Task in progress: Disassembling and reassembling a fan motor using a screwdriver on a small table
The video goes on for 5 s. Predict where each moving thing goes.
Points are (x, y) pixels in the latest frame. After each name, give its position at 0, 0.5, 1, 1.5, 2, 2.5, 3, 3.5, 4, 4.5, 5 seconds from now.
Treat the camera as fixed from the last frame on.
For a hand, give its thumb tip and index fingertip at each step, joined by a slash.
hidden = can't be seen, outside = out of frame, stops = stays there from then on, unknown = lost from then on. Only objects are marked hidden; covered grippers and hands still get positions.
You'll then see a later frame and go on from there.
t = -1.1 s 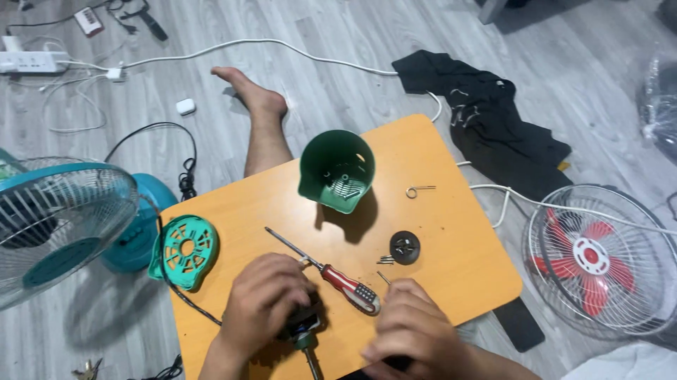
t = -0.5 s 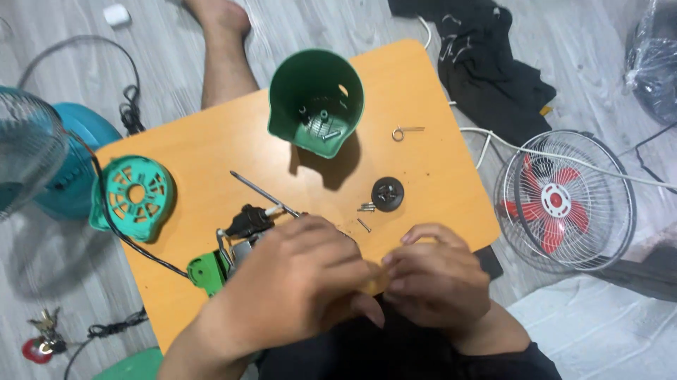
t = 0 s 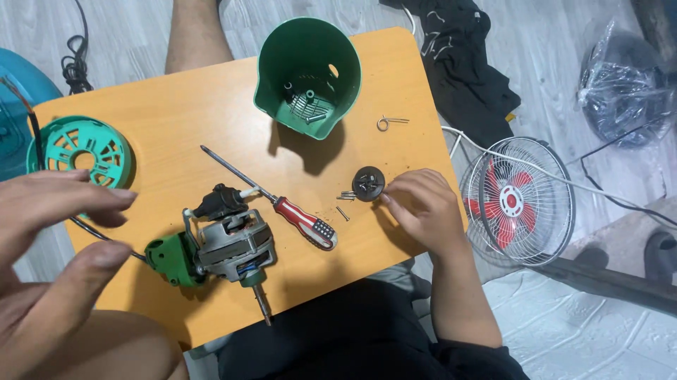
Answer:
screwdriver with stars-and-stripes handle: (279, 204) (279, 204) (279, 204) (279, 204) (279, 204) (279, 204) (279, 204) (280, 200) (303, 186) (373, 184) (377, 185)
small metal screw: hidden (380, 184) (380, 178) (385, 169) (380, 172) (378, 179) (374, 171) hidden hidden hidden hidden
left hand: (131, 256)/(116, 197) (111, 248)/(104, 198) (104, 237)/(93, 198) (90, 227)/(89, 192) (104, 218)/(103, 181) (159, 231)/(142, 168) (169, 218)/(147, 155) (221, 195)/(210, 170) (231, 201)/(233, 181) (231, 199)/(240, 180) (231, 198)/(240, 178)
right hand: (385, 201)/(388, 192) (384, 191)/(386, 183) (389, 185)/(388, 178) (390, 174)/(390, 169) (386, 179)/(384, 173) (390, 182)/(385, 177) (387, 179)/(383, 173) (306, 238)/(296, 219) (330, 215)/(335, 210) (413, 193)/(435, 188) (433, 158)/(451, 148)

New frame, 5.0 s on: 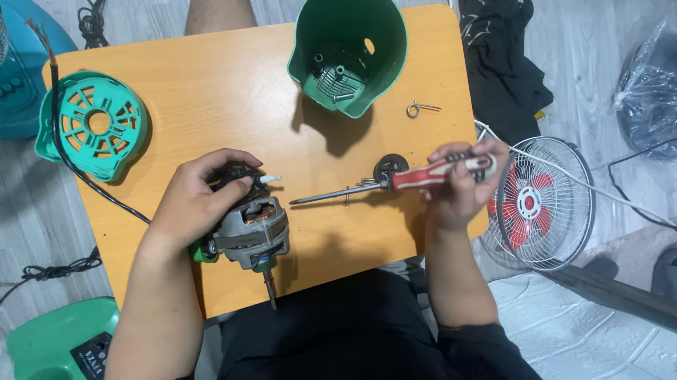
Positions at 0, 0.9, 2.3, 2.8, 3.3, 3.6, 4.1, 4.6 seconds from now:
screwdriver with stars-and-stripes handle: (392, 182) (373, 164) (365, 162) (358, 156) (356, 159) (362, 170) (366, 165) (371, 167)
right hand: (463, 162)/(482, 153) (441, 135)/(456, 129) (462, 133)/(440, 115) (440, 140)/(438, 116) (423, 149)/(422, 133) (422, 176)/(443, 150) (432, 160)/(441, 141) (431, 148)/(430, 121)

